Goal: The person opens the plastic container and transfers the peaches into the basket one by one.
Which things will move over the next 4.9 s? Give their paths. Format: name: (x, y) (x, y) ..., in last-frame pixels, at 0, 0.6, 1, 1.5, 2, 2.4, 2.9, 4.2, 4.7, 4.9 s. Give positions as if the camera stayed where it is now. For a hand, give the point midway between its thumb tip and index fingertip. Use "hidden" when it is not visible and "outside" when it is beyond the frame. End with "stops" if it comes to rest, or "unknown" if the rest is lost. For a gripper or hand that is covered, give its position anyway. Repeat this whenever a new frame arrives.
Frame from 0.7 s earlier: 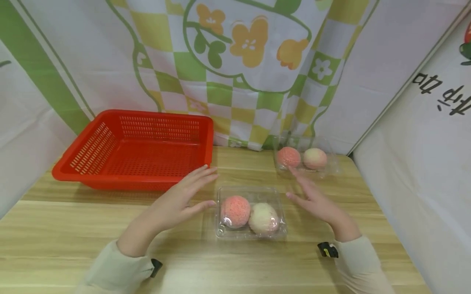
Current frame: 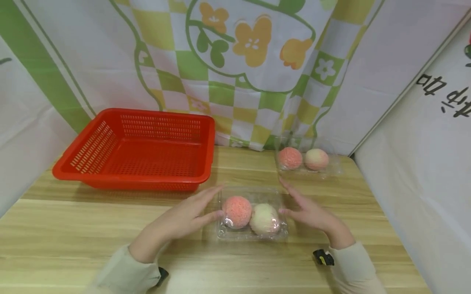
clear plastic clamshell container: (252, 215) (251, 215) (251, 215) (252, 210) (251, 209) (248, 207) (250, 205) stops
pale yellow peach: (265, 220) (265, 220) (265, 220) (265, 214) (265, 213) hidden hidden (267, 204) stops
left hand: (218, 196) (214, 200) (218, 206) (218, 201) (217, 201) (214, 201) (214, 200) (215, 208) stops
right hand: (272, 192) (269, 198) (268, 197) (269, 192) (259, 185) (231, 202) (223, 212) (226, 211) (224, 209) (223, 208)

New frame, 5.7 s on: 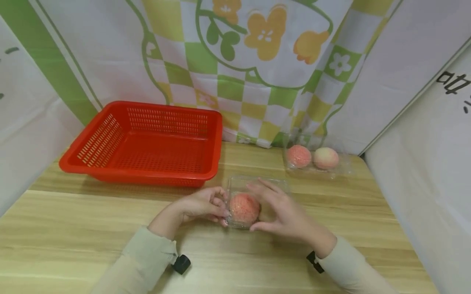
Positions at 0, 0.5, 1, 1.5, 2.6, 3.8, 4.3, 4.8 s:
clear plastic clamshell container: (258, 203) (258, 203) (260, 203) (260, 203) (259, 203) (260, 191) (259, 185) (259, 183)
left hand: (222, 207) (223, 208) (225, 207) (226, 207) (224, 206) (225, 198) stops
right hand: (242, 205) (267, 206) (271, 204) (272, 205) (279, 201) (284, 152) (283, 145) (283, 145)

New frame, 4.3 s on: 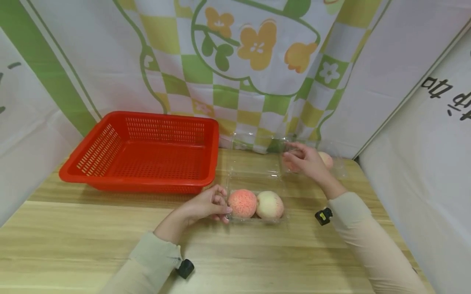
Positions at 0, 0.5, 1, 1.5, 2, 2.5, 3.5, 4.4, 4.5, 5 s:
left hand: (223, 202) (223, 202) (223, 202) (223, 202) (224, 201) (224, 201) (225, 193) (246, 196) (246, 197) (243, 201)
right hand: (278, 149) (278, 149) (274, 151) (278, 155) (284, 173) (277, 191) (274, 198) unknown

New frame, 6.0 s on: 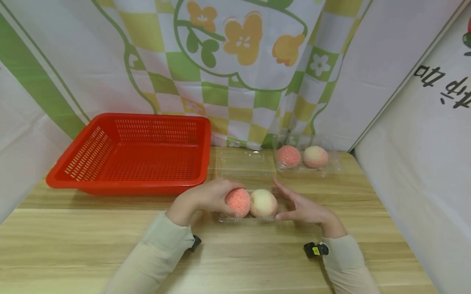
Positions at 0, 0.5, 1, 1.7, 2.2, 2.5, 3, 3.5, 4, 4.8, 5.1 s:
pink peach: (238, 203) (240, 200) (238, 196) (203, 164) (182, 153) (180, 160) (184, 168) (185, 171) stops
left hand: (236, 203) (239, 199) (237, 197) (200, 164) (180, 152) (180, 158) (185, 167) (184, 170) (184, 171) (181, 162) (193, 155)

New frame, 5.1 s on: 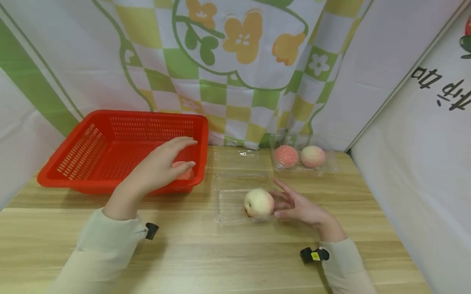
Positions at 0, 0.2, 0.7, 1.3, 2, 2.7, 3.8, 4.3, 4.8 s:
pale yellow peach: (259, 203) (259, 203) (259, 203) (261, 204) (260, 204) (258, 204) (242, 179) (214, 164) (177, 157)
left hand: (190, 154) (211, 166) (249, 190) (257, 198) (256, 204) (254, 201) (238, 177) (209, 164) (175, 156)

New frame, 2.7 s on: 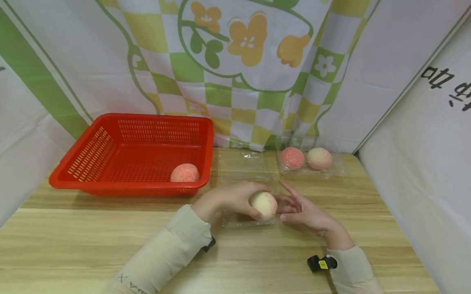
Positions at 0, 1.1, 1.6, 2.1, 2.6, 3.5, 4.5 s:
pale yellow peach: (263, 206) (246, 181) (219, 166) (183, 159) (164, 161) (156, 171) (157, 173)
left hand: (260, 203) (243, 179) (214, 166) (181, 158) (162, 159) (157, 168) (158, 171)

